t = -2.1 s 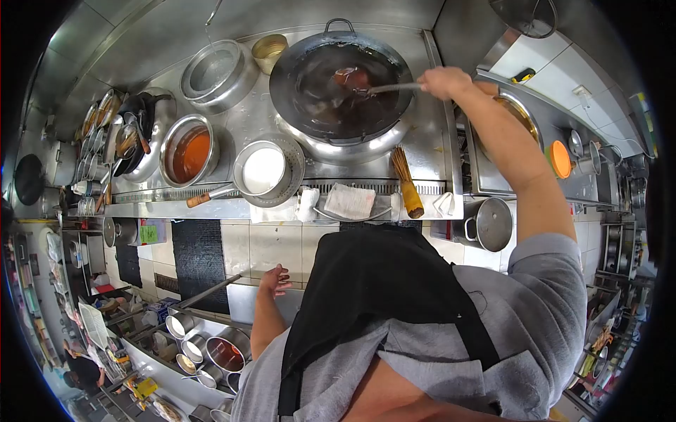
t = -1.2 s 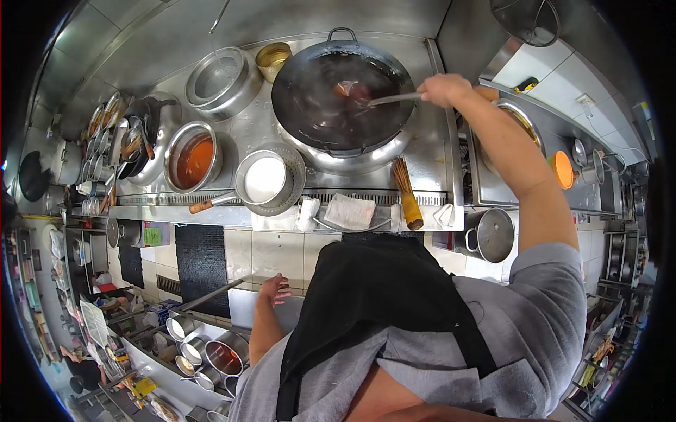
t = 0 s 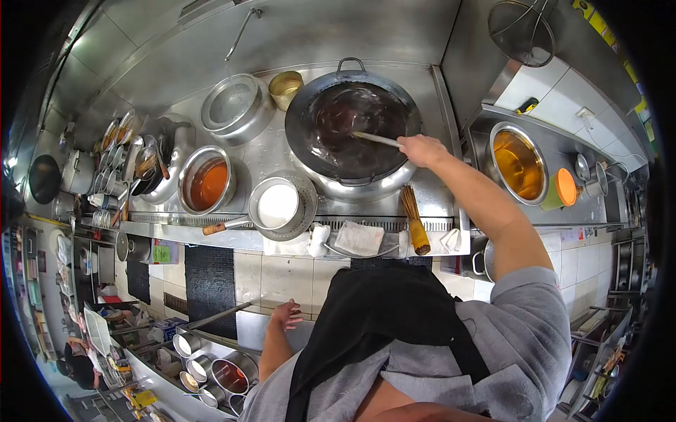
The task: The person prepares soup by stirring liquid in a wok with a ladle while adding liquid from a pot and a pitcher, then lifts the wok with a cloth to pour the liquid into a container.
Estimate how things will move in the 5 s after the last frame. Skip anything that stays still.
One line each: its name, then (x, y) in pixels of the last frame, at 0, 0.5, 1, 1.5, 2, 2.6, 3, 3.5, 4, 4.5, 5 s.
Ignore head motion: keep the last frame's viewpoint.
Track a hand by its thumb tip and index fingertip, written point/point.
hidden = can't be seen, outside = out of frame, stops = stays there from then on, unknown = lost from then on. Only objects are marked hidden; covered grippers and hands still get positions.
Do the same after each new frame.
long metal ladle with wooden handle: (372, 137) (376, 141) (380, 141) (386, 137) (389, 131) (389, 123) (395, 124) (389, 123) (383, 122) (376, 131) (378, 133)
right hand: (406, 148)/(405, 146) (411, 151)/(408, 146) (417, 146)/(414, 143) (425, 136)/(422, 132) (425, 123)/(425, 121) (416, 127)/(420, 126) (426, 115)/(426, 113) (418, 125)/(417, 122) (411, 128)/(412, 124) (404, 142)/(403, 139) (407, 147)/(408, 142)

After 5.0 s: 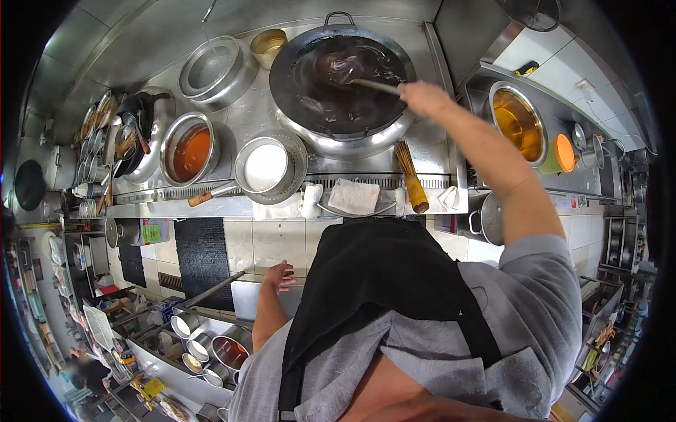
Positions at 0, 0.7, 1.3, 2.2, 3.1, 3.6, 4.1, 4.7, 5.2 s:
long metal ladle with wooden handle: (372, 84) (382, 90) (388, 78) outside outside (376, 106) (373, 97) (389, 80) (393, 73)
small steel pot of white liquid: (264, 167) (264, 167) (264, 167) (264, 167) (263, 165) (255, 160) (256, 84) (285, 48) (290, 41)
left hand: (285, 261)/(292, 267) (282, 261)/(289, 267) (283, 259)/(290, 266) (277, 255)/(284, 260) (258, 187)/(257, 188) (240, 178)/(236, 181) (222, 98)/(221, 103) (258, 44)/(257, 49) (265, 37)/(263, 41)
right hand: (405, 99)/(405, 95) (424, 91)/(420, 87) (421, 87)/(420, 84) outside (478, 35)/(461, 1) (421, 124)/(412, 110) (410, 113)/(409, 108) (428, 85)/(426, 86) (430, 75)/(426, 74)

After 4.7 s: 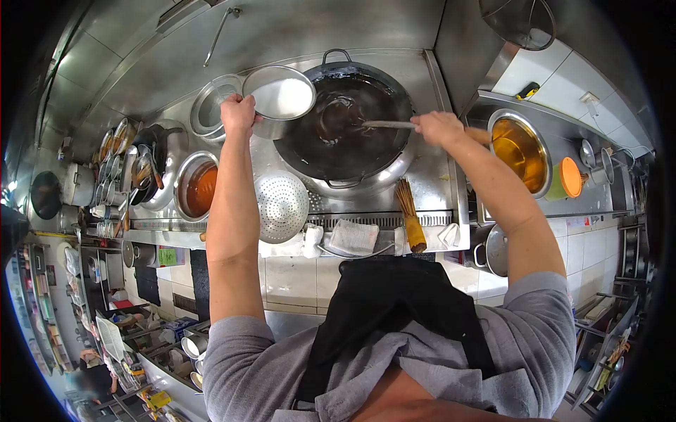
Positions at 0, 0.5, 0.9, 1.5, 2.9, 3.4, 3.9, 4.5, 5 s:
small steel pot of white liquid: (278, 97) (284, 89) (284, 89) (286, 86) (274, 100) (280, 97) (282, 89) (286, 86) (272, 102)
left hand: (250, 98)/(249, 103) (257, 89)/(255, 94) (258, 87)/(256, 92) (261, 83)/(259, 87) (244, 103)/(241, 107) (251, 95)/(250, 99) (254, 87)/(252, 91) (259, 81)/(256, 86) (244, 113)/(241, 118)
right hand: (418, 127)/(418, 127) (421, 116)/(418, 114) (424, 117)/(422, 117) (400, 140)/(400, 138) (414, 133)/(413, 132) (414, 126)/(412, 124) (408, 128)/(408, 130) (410, 141)/(410, 141) (419, 128)/(421, 128)

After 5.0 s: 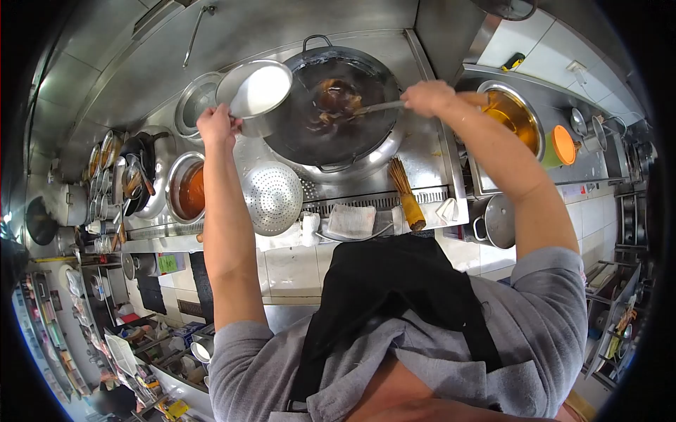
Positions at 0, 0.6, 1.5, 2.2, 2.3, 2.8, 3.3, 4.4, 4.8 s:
long metal ladle with wooden handle: (375, 108) (353, 106) (356, 108) (376, 105) (380, 92) (368, 96) (354, 110) (369, 110) (362, 115)
small steel pot of white liquid: (256, 93) (246, 185) (262, 200) stops
left hand: (227, 106)/(226, 111) (229, 207)/(228, 210) (253, 247)/(256, 250) (296, 294)/(298, 294) (291, 289)/(293, 288) (302, 292)/(306, 293) (291, 290)/(296, 292) stops
right hand: (407, 104)/(409, 104) (387, 111)/(391, 112) (389, 114)/(388, 114) (413, 99)/(409, 99) (409, 86)/(408, 87) (396, 97)/(396, 98) (385, 115)/(385, 114) (408, 101)/(406, 99) (401, 113)/(397, 110)

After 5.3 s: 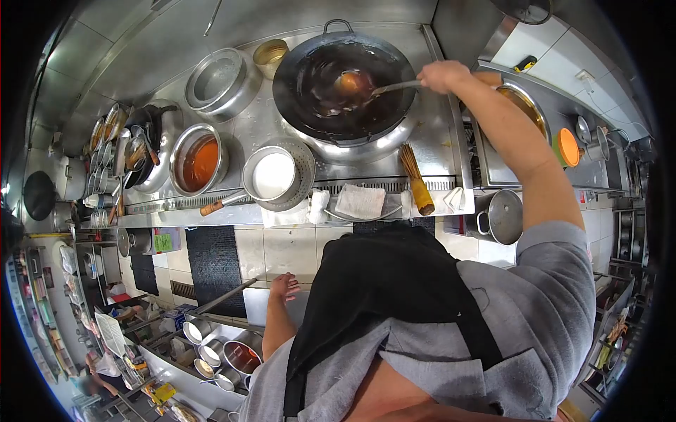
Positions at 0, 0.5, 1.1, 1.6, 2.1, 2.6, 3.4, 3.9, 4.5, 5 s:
long metal ladle with wooden handle: (388, 89) (389, 81) (369, 94) (371, 96) (375, 98) (379, 96) (360, 97) (363, 102) (384, 95) (396, 87)
left hand: (290, 272)/(295, 275) (287, 271)/(293, 275) (291, 273)/(296, 276) (291, 270)/(296, 274) (289, 274)/(295, 277) (288, 270)/(294, 274) (283, 258)/(289, 262) (285, 253)/(290, 257) (293, 279)/(298, 281) (306, 282)/(312, 284)
right hand: (426, 82)/(422, 82) (426, 78)/(419, 76) (404, 107)/(398, 102) (409, 102)/(404, 98) (412, 102)/(409, 98) (420, 98)/(414, 93) (393, 111)/(392, 108) (390, 117)/(389, 114) (423, 98)/(419, 97) (431, 80)/(428, 81)

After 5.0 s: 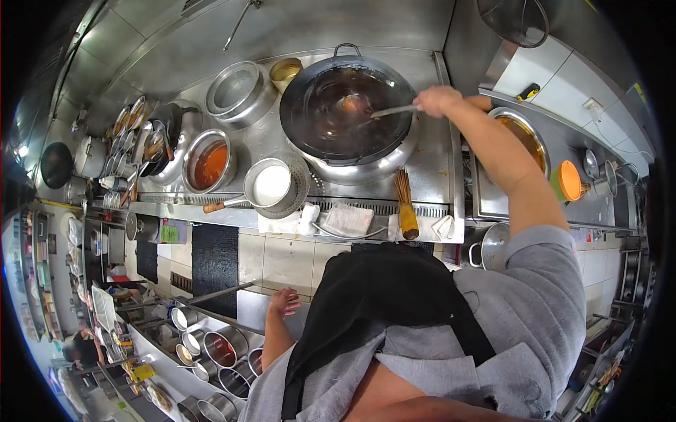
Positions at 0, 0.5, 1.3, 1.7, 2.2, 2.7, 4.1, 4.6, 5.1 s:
long metal ladle with wooden handle: (388, 112) (394, 102) (369, 117) (367, 124) (372, 121) (382, 113) (386, 101) (369, 111) (361, 121)
left hand: (289, 288)/(295, 291) (306, 300)/(309, 302) (285, 281)/(291, 286) (273, 277)/(280, 281) (268, 268)/(274, 273) (275, 280)/(281, 283) (303, 290)/(309, 294) (296, 297)/(302, 299) (281, 277)/(287, 282)
right hand: (421, 107)/(420, 108) (424, 95)/(423, 97) (407, 115)/(403, 111) (401, 129)/(399, 124) (408, 126)/(407, 122) (414, 112)/(415, 112) (415, 102)/(417, 102) (396, 119)/(396, 118) (388, 134)/(389, 130)

